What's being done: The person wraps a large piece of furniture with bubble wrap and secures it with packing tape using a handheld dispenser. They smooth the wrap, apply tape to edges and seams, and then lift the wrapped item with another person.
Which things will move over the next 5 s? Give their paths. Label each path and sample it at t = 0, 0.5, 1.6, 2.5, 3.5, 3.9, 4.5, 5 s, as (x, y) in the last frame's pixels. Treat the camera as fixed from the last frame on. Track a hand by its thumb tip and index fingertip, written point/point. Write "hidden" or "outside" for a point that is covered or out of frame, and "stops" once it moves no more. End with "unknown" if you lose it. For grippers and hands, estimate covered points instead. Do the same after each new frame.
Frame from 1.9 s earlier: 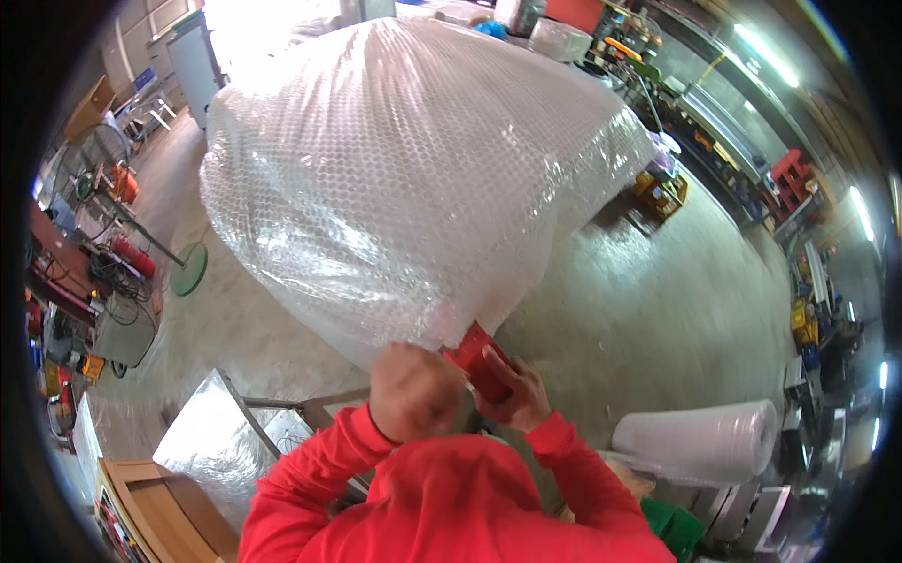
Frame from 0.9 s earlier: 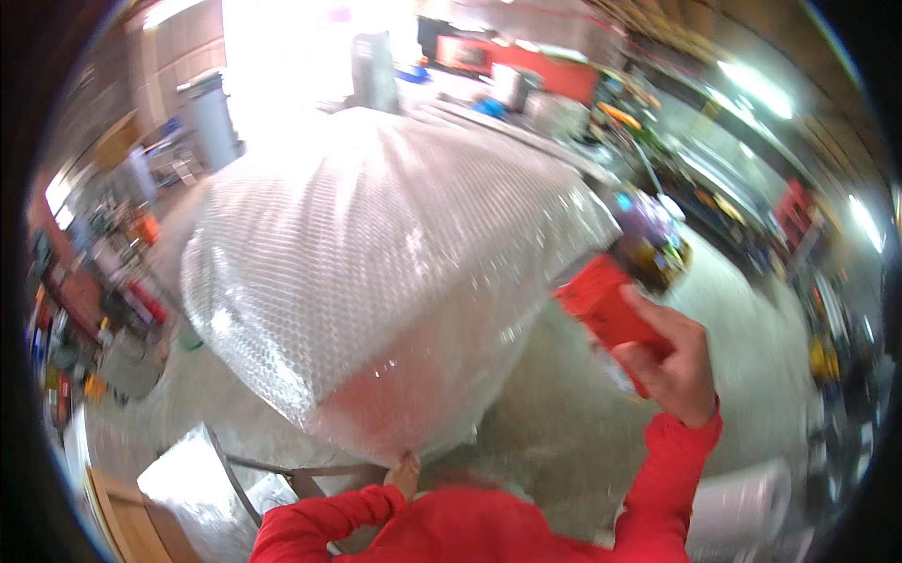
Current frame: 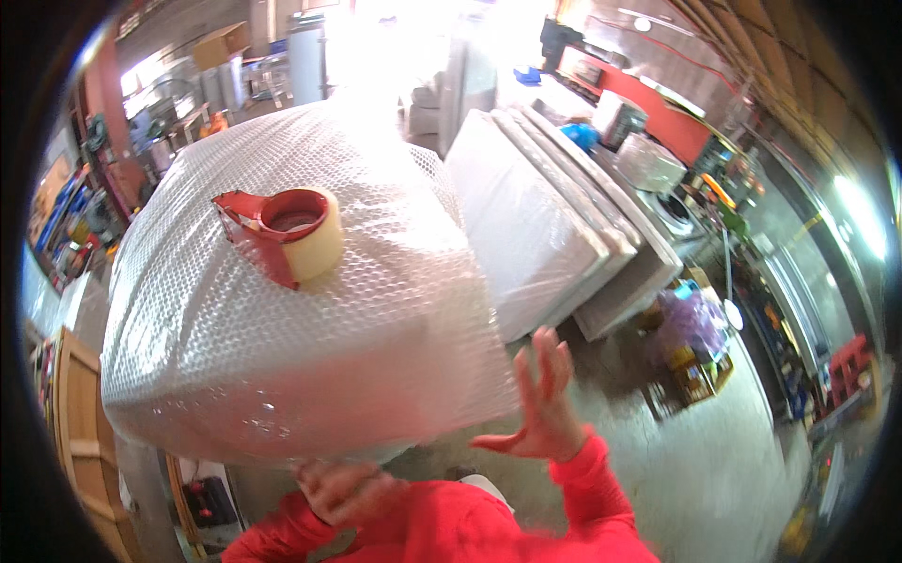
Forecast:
red packing tape dispenser: (286, 235) (286, 235) (286, 235) (476, 407) (424, 405) (471, 423) (523, 453) (562, 368)
left hand: (393, 486)/(381, 472) (345, 442)/(357, 428) (406, 404)/(398, 378) (409, 422)/(410, 385) (364, 317)/(369, 310) (364, 304)/(370, 266) (432, 418)/(446, 389) (507, 358)/(510, 361)
right hand: (475, 431)/(509, 352) (480, 418)/(472, 412) (387, 323)/(378, 293) (438, 447)/(520, 416) (434, 448)/(441, 409) (478, 464)/(480, 415) (477, 474)/(484, 461) (571, 401)/(572, 352)

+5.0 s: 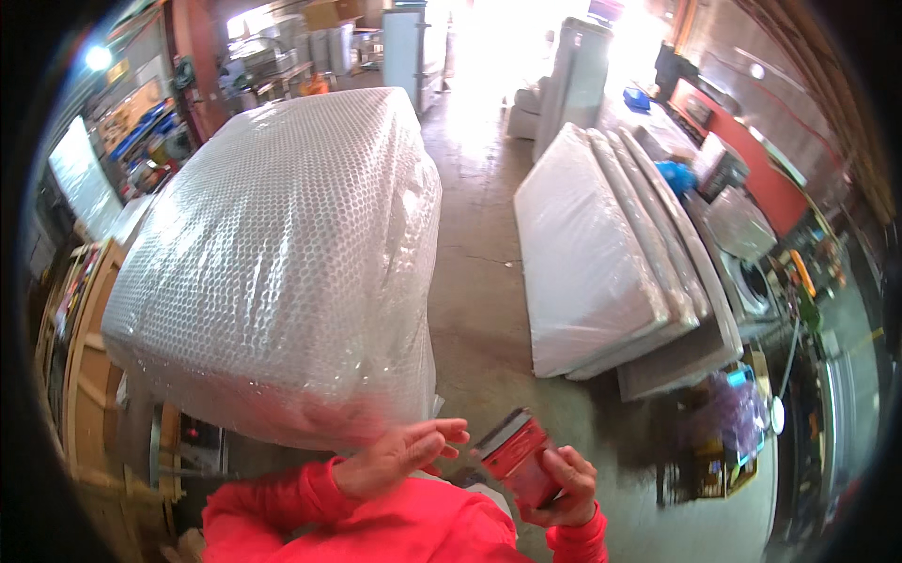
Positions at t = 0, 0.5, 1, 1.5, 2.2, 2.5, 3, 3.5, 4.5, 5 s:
red packing tape dispenser: (521, 459) (496, 345) (453, 225) (406, 207) (435, 215) (442, 285) (445, 311) (478, 296) (420, 354) (447, 368)
left hand: (437, 436)/(461, 431) (456, 300)/(469, 309) (370, 138)/(370, 158) (297, 173)/(272, 167) (413, 264)/(367, 247) (404, 262)/(369, 245) (417, 303)/(394, 270) (446, 328)/(439, 339) (280, 269)/(263, 240) (418, 399)/(394, 372)
right hand: (518, 495)/(536, 449) (529, 365)/(523, 317) (503, 245)/(483, 186) (445, 179)/(426, 177) (483, 202)/(442, 169) (476, 287)/(442, 249) (470, 311)/(442, 293) (505, 298)/(486, 276) (472, 364)/(435, 333) (481, 379)/(470, 366)

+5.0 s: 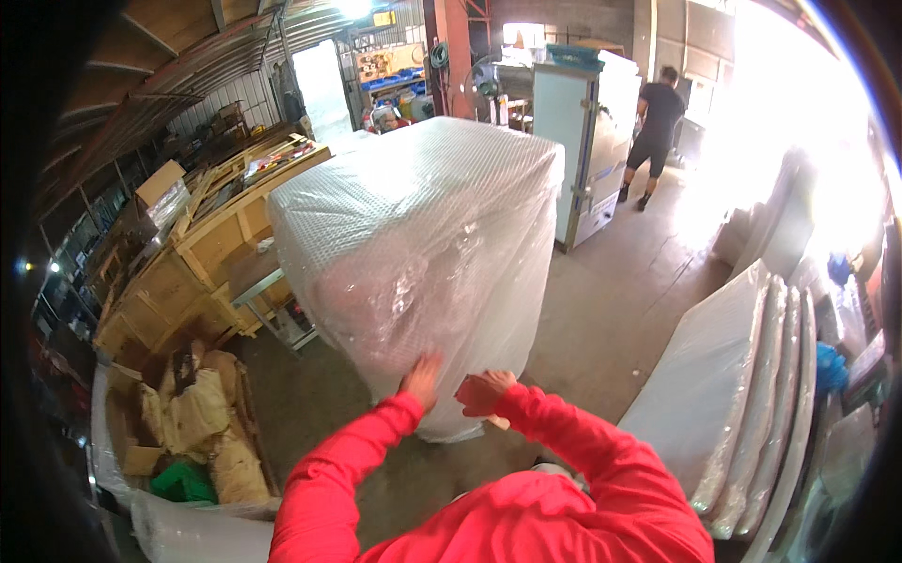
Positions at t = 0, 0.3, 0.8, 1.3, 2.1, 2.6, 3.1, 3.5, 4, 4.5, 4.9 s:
red packing tape dispenser: (481, 397) (512, 364) (568, 293) (558, 205) (572, 281) (595, 277) (393, 175) (401, 173) (401, 173) (401, 173) hidden
left hand: (435, 394)/(435, 362) (461, 338)/(474, 360) (546, 264)/(544, 273) (525, 152)/(519, 143) (523, 246)/(534, 220) (521, 417)/(517, 419) (398, 510)/(400, 517) (457, 481)/(456, 485) (524, 330)/(523, 335) (536, 372)/(528, 383) (595, 259)/(590, 266)
right hand: (475, 410)/(479, 397) (520, 398)/(519, 353) (573, 323)/(579, 284) (563, 236)/(567, 201) (570, 292)/(566, 282) (567, 299)/(562, 282) (424, 182)/(398, 155) (532, 370)/(522, 358) (614, 475)/(616, 483) (669, 325)/(672, 324) (670, 327)/(669, 333)

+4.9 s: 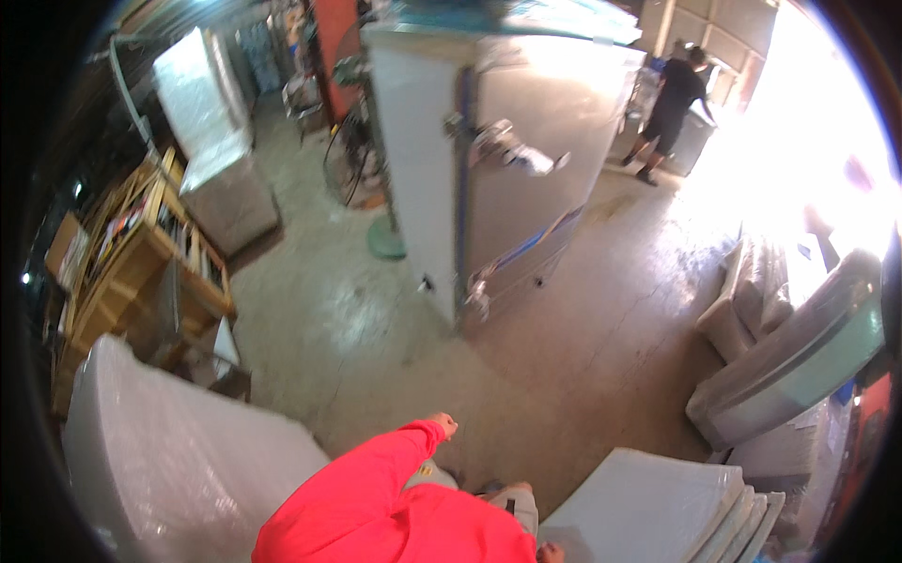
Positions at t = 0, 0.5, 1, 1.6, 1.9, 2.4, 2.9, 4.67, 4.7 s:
left hand: (456, 426)/(451, 430) (518, 365)/(510, 369) (570, 295)/(561, 298) (587, 199)/(583, 204) (565, 207)/(565, 213) (545, 127)/(546, 129) (556, 116)/(554, 119) (534, 60)/(533, 63) (532, 58)/(531, 60)
right hand: (543, 540)/(543, 540) (617, 451)/(615, 461) (681, 314)/(681, 319) (664, 257)/(665, 262) (657, 183)/(658, 185) (622, 171)/(624, 178) (611, 129)/(613, 134) (570, 76)/(571, 77) (568, 75)/(568, 77)

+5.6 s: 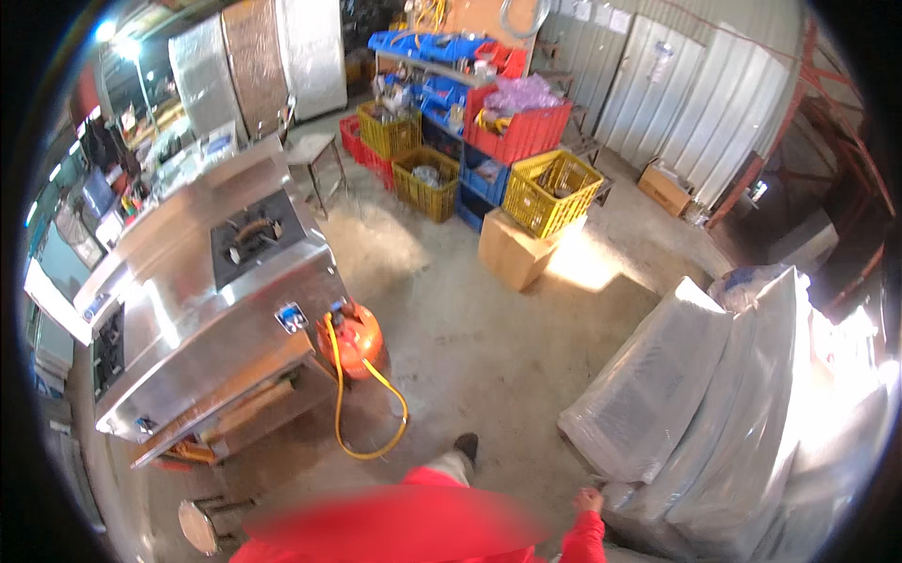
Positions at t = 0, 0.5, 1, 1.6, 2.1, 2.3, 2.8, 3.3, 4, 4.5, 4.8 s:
left hand: (387, 490)/(384, 497) (408, 339)/(408, 334) (508, 500)/(507, 506) outside/(506, 561) outside outside outside outside outside unknown
right hand: (586, 486)/(579, 488) (561, 404)/(561, 411) (549, 324)/(546, 316) (404, 460)/(402, 454) (405, 463)/(405, 452) (305, 541)/(302, 529) outside outside/(275, 558) outside unknown

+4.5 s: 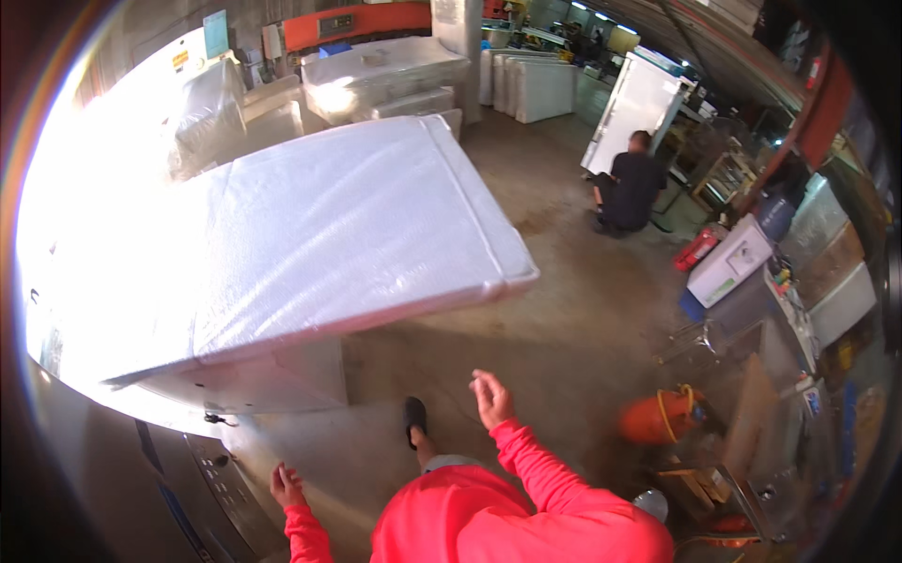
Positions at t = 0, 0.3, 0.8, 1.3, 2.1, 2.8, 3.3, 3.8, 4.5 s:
left hand: (281, 469)/(285, 465) (255, 367)/(253, 359) (211, 275)/(191, 265) (221, 290)/(205, 275) (211, 254)/(196, 243) (213, 263)/(200, 251) (214, 263)/(201, 252) (214, 265)/(202, 253) (202, 263)/(195, 258)
right hand: (478, 383)/(475, 376) (438, 259)/(444, 246) (441, 263)/(459, 241) (411, 267)/(438, 249) (417, 264)/(440, 249) (426, 268)/(444, 255) (424, 269)/(444, 251) (430, 271)/(445, 253) (406, 293)/(420, 277)

